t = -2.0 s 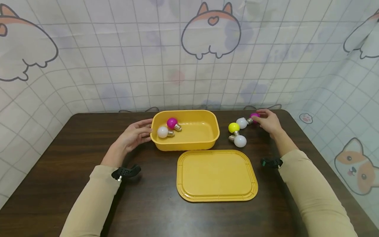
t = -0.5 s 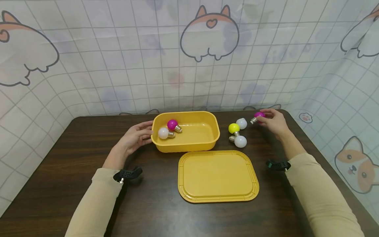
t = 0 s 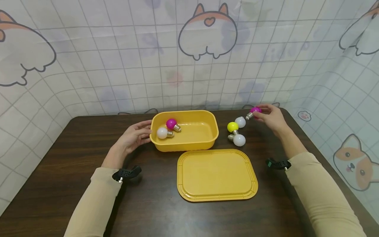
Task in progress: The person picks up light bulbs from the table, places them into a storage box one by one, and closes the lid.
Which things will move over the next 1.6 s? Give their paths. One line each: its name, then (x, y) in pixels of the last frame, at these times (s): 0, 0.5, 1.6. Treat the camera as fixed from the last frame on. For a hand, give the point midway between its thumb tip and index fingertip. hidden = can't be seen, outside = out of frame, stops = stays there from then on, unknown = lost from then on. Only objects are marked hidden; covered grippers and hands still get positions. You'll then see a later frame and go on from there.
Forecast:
magenta light bulb: (254, 112) (249, 110) (235, 109)
right hand: (252, 110) (247, 107) (232, 106)

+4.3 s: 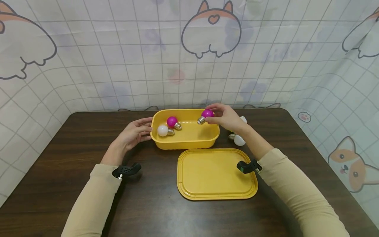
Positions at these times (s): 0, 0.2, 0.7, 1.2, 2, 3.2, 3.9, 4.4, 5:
magenta light bulb: (206, 116) (202, 118) (193, 122) (182, 127) (177, 131) (174, 135) (178, 139) stops
right hand: (204, 115) (200, 117) (191, 120) (181, 126) (177, 130) (175, 133) (182, 130) (193, 123) (206, 118)

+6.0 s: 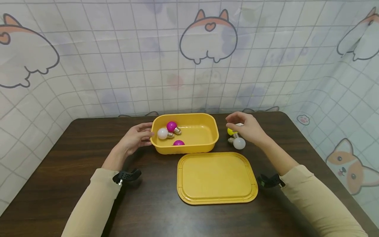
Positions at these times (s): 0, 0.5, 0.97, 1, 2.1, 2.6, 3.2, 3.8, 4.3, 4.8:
white light bulb: (238, 143) (238, 143) (238, 143) (238, 143) (238, 142) (240, 140) (239, 131) (229, 124) (216, 122) (204, 122)
right hand: (224, 123) (234, 128) (235, 135) (235, 136) (235, 141) (237, 138) (236, 130) (227, 124) (215, 121) (203, 121)

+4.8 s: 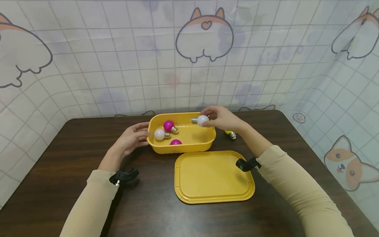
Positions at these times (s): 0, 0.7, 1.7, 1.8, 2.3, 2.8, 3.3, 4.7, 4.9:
white light bulb: (201, 121) (190, 125) (179, 134) stops
right hand: (200, 120) (189, 124) (178, 133) (178, 133) (177, 133) (178, 132) (183, 130) (201, 126) (205, 125)

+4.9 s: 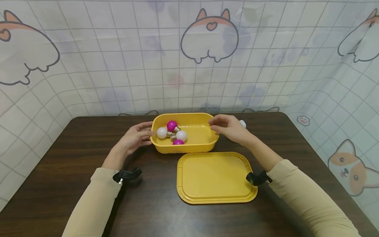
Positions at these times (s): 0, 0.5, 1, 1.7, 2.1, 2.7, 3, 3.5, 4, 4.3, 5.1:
right hand: (209, 125) (222, 124) (235, 123) (241, 122) (241, 122) (238, 122) (238, 123) (239, 122) (242, 121) (244, 119) (246, 116)

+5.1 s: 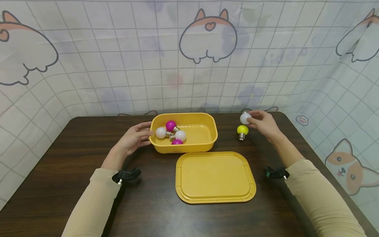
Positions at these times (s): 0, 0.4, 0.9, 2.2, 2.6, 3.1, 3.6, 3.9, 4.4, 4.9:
white light bulb: (245, 118) (241, 116) (231, 116) (205, 116) (199, 118) (192, 120) (190, 121) (189, 123) (186, 126) (186, 126)
right hand: (245, 116) (241, 115) (231, 114) (205, 115) (199, 117) (194, 119) (191, 120) (190, 122) (190, 121) (194, 120)

